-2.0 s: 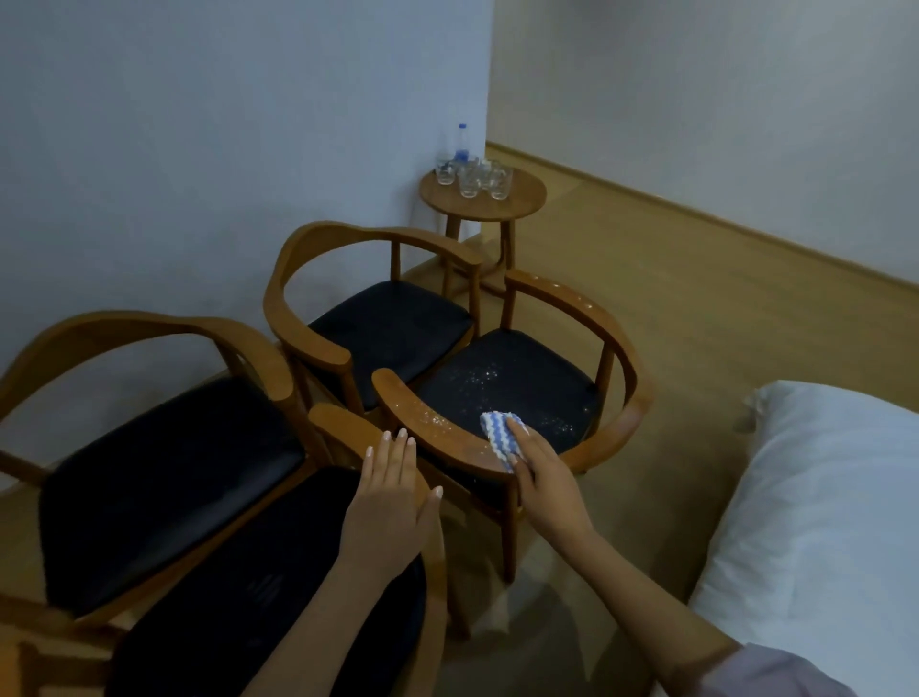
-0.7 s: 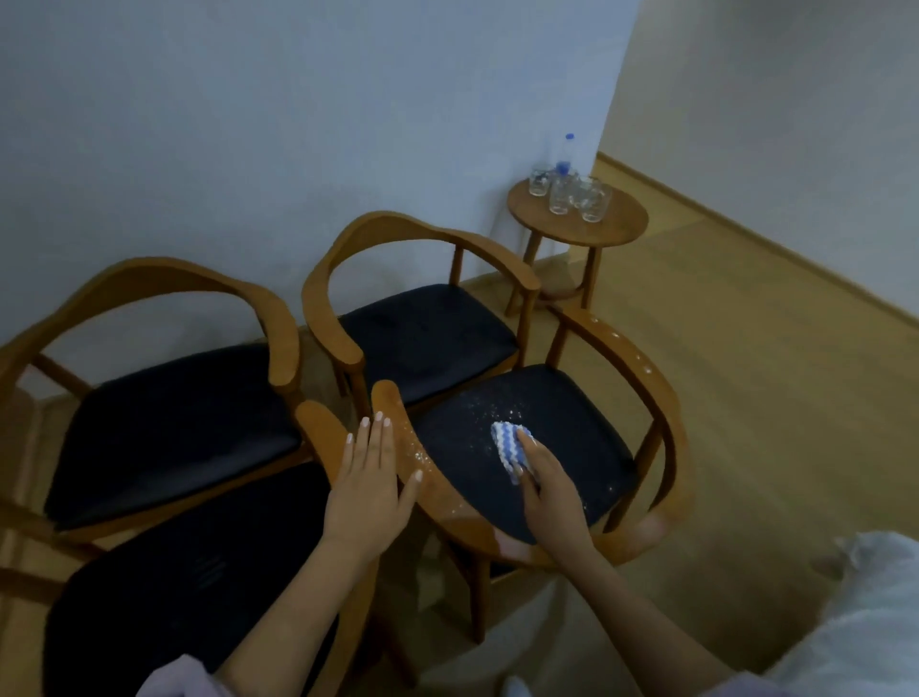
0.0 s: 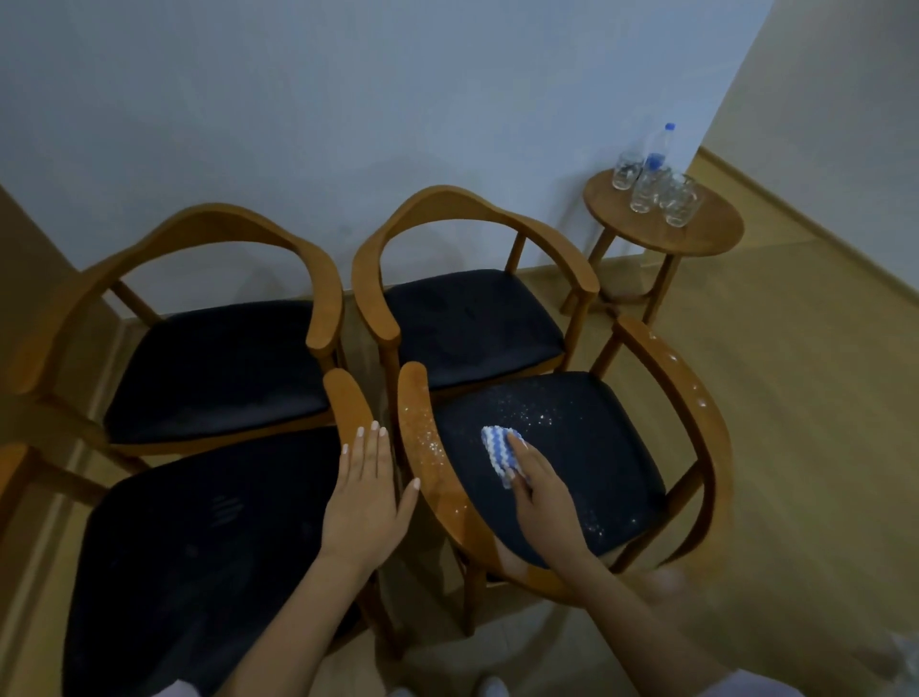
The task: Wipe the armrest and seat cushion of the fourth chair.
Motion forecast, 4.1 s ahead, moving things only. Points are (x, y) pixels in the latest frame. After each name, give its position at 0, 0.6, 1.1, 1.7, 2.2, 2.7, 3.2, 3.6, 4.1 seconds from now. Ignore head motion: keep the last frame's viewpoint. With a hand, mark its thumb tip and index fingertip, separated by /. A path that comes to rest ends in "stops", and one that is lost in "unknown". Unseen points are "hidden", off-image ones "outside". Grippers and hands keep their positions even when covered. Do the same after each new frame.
blue and white striped cloth: (501, 451) (478, 462) (463, 491) (445, 508) (423, 463) (408, 411) (399, 374) (402, 389) (423, 466)
left hand: (417, 473)/(378, 426) (419, 493)/(386, 451) (418, 497)/(386, 460) (402, 504)/(374, 462) (391, 497)/(378, 460) stops
right hand: (515, 472)/(512, 431) (491, 481)/(485, 441) (476, 503)/(468, 465) (455, 522)/(435, 491) (438, 473)/(414, 445) (419, 420)/(404, 393) (409, 383)/(401, 360) (410, 397)/(399, 377) (435, 475)/(419, 447)

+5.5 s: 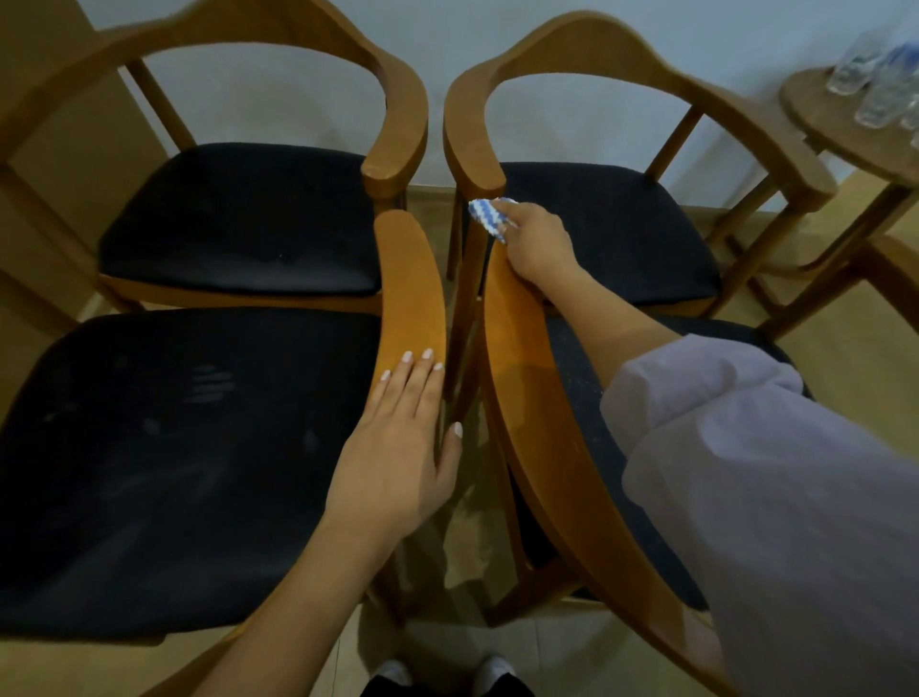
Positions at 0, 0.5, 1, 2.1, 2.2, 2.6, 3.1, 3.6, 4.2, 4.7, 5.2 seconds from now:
blue and white striped cloth: (491, 217) (504, 309) (562, 487) (538, 430) (552, 458) (620, 560) (725, 632) outside outside outside outside
left hand: (461, 414)/(440, 349) (462, 413)/(441, 349) (462, 416)/(441, 352) (465, 418)/(443, 354) (462, 419)/(440, 355) (485, 449)/(450, 384) (633, 560)/(592, 468) (763, 636)/(711, 525) outside/(893, 591) outside/(859, 591) outside
right hand: (505, 228)/(503, 198) (512, 325)/(496, 283) (579, 515)/(549, 449) (542, 452)/(538, 391) (555, 485)/(553, 419) (618, 603)/(620, 532) outside/(715, 626) outside outside outside outside

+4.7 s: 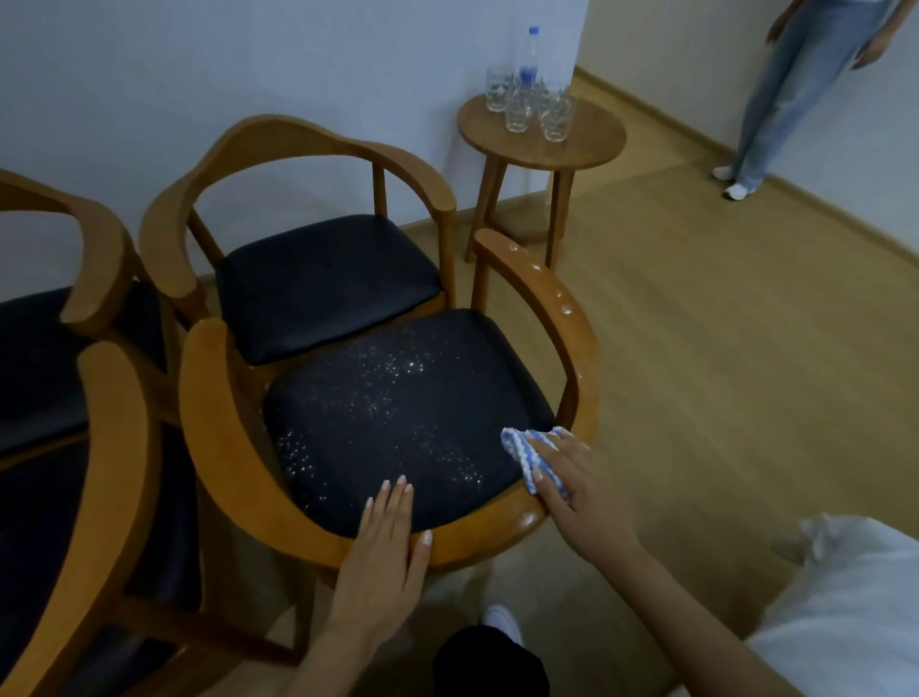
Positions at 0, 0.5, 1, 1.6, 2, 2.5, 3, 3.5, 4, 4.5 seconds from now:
blue and white striped cloth: (533, 454) (537, 460) (565, 410) (565, 399) (565, 413) (561, 364) (556, 330) (556, 329) (552, 318) (522, 276)
left hand: (423, 531)/(405, 478) (498, 502)/(454, 453) (496, 498)/(457, 459) (503, 502)/(456, 453) (502, 507)/(452, 451) (502, 506)/(450, 448) (392, 448)/(341, 414) (406, 397)/(365, 370) (430, 349)/(398, 326) (437, 349)/(407, 340)
right hand: (540, 467)/(532, 433) (542, 473)/(529, 434) (573, 417)/(551, 400) (567, 409)/(549, 387) (568, 426)/(553, 397) (560, 374)/(551, 346) (555, 341)/(551, 312) (552, 340)/(554, 309) (548, 325)/(553, 298) (519, 280)/(524, 257)

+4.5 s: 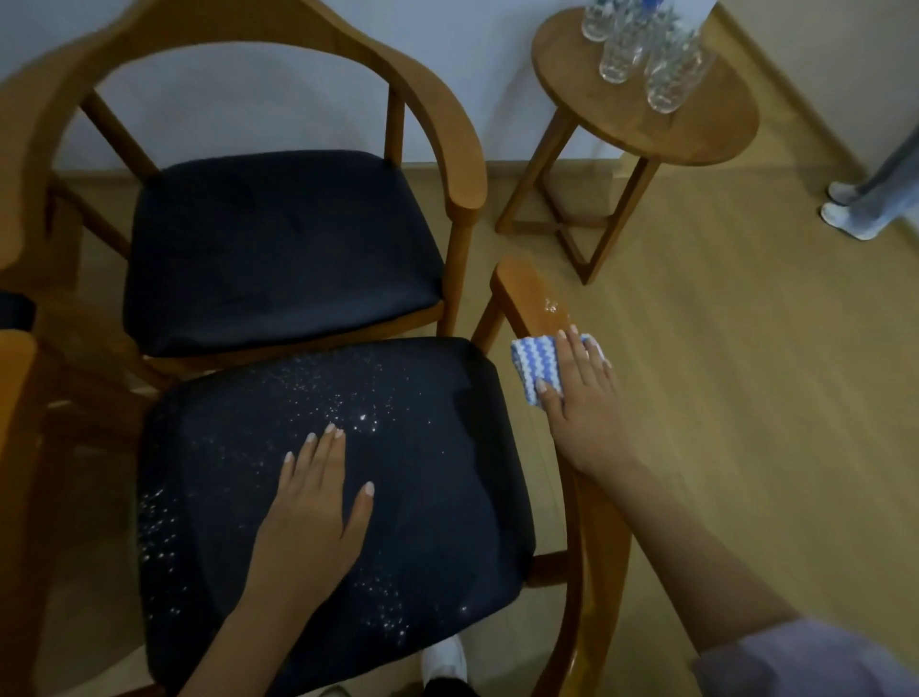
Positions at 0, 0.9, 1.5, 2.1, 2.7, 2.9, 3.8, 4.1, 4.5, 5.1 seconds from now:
blue and white striped cloth: (550, 365) (572, 445) (545, 349) (517, 299) (546, 367) (537, 348) (494, 265) (518, 308) (552, 393) (575, 513)
left hand: (371, 487)/(337, 434) (399, 466)/(370, 421) (410, 452)/(383, 417) (412, 434)/(383, 407) (418, 441)/(392, 400) (423, 438)/(398, 399) (413, 406)/(382, 364) (403, 426)/(376, 393) (398, 470)/(372, 429) (387, 490)/(359, 447)
right hand: (544, 376)/(563, 331) (556, 462)/(599, 412) (534, 361)/(565, 321) (510, 311)/(538, 268) (535, 386)/(558, 340) (531, 359)/(553, 317) (493, 270)/(513, 234) (515, 320)/(532, 279) (548, 406)/(563, 359) (562, 528)/(592, 473)

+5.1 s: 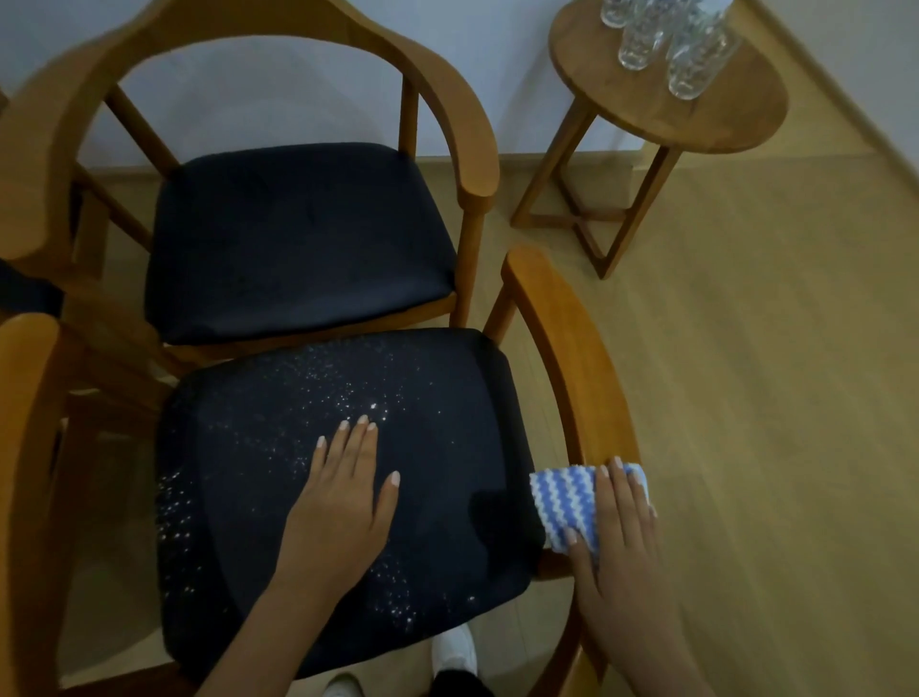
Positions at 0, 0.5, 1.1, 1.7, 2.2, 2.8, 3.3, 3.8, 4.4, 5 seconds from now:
blue and white striped cloth: (583, 503) (568, 371) (406, 417) (262, 453) (219, 490) (222, 505) (211, 519) (205, 479) (190, 380) (193, 416)
left hand: (392, 475)/(366, 433) (360, 459)/(334, 416) (205, 509)/(190, 441) (75, 534)/(44, 483) (47, 541)/(14, 478) (61, 536)/(5, 478) (31, 544)/outside (47, 535)/(14, 486) (65, 530)/(31, 483) (61, 533)/(20, 482)
right hand: (568, 518)/(601, 463) (566, 381)/(587, 348) (423, 424)/(408, 406) (275, 454)/(290, 419) (216, 497)/(224, 460) (220, 528)/(203, 497) (212, 544)/(192, 512) (200, 496)/(180, 465) (185, 382)/(176, 358) (188, 434)/(174, 405)

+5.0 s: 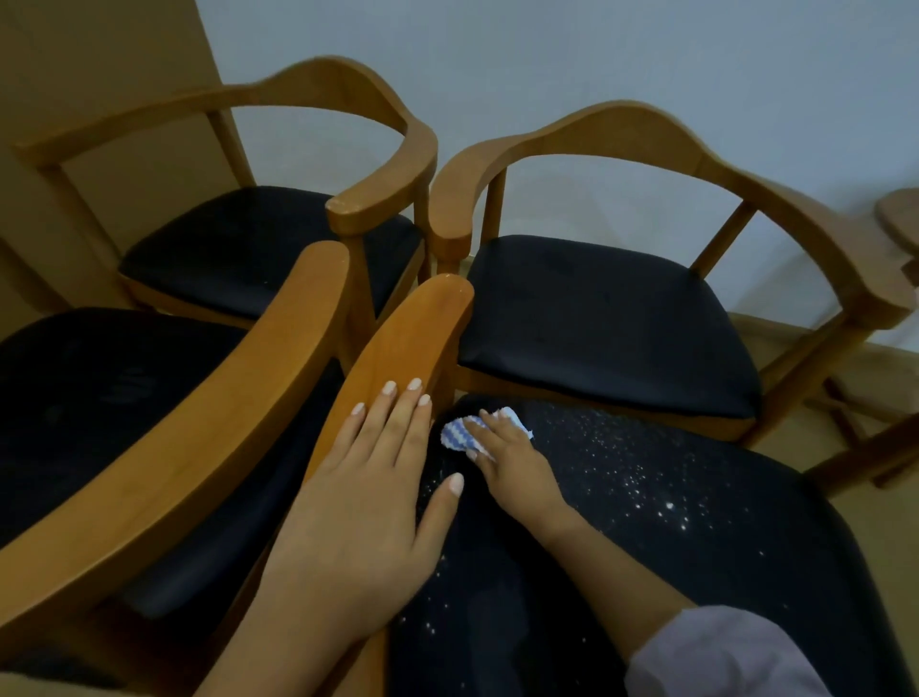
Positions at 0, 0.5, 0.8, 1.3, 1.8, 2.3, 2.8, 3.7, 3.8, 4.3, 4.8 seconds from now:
blue and white striped cloth: (481, 431) (496, 579) (483, 549) (455, 426) (447, 425) (423, 527) (424, 627) (434, 422) (435, 422) (450, 482) (453, 640)
left hand: (457, 473)/(422, 407) (463, 469)/(431, 373) (458, 464)/(431, 377) (460, 468)/(438, 376) (468, 469)/(443, 372) (468, 479)/(434, 377) (466, 477)/(433, 379) (464, 474)/(435, 374) (463, 472)/(435, 372) (466, 475)/(434, 376) (463, 472)/(430, 380)
right hand: (471, 447)/(467, 413) (489, 609)/(470, 559) (486, 567)/(460, 528) (455, 433)/(443, 404) (441, 433)/(434, 420) (418, 556)/(402, 527) (427, 651)/(399, 608) (439, 432)/(425, 416) (438, 428)/(425, 412) (423, 526)/(411, 491) (460, 678)/(432, 621)

